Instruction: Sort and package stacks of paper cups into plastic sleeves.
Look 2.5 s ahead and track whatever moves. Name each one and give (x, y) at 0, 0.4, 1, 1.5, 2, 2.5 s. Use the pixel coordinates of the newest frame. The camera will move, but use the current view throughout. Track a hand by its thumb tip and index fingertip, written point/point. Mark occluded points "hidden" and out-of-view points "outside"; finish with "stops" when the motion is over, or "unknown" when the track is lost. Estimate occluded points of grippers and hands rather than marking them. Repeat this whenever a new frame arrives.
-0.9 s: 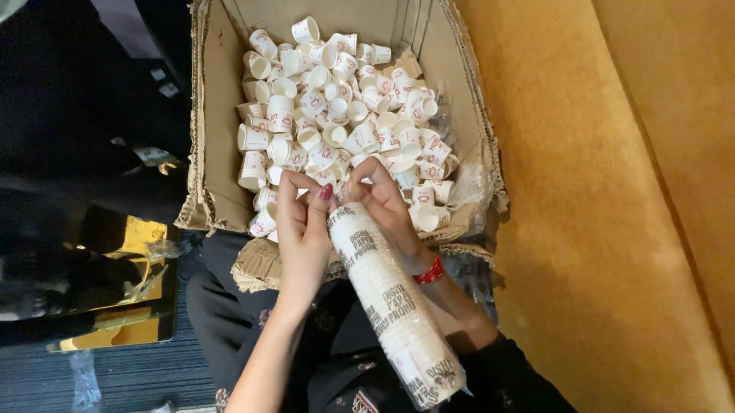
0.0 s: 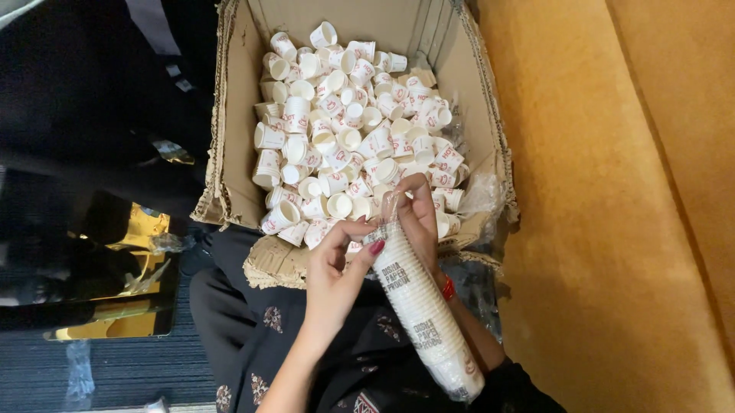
stack of paper cups in plastic sleeve: (423, 307) (403, 325) (266, 368) outside outside outside
left hand: (366, 240)/(369, 234) (356, 255)/(359, 255) (228, 335)/(212, 309) outside outside outside
right hand: (402, 193)/(397, 193) (365, 227)/(366, 227) (265, 291)/(251, 283) (209, 381)/(200, 366) (242, 366)/(237, 360) (294, 341)/(286, 333)

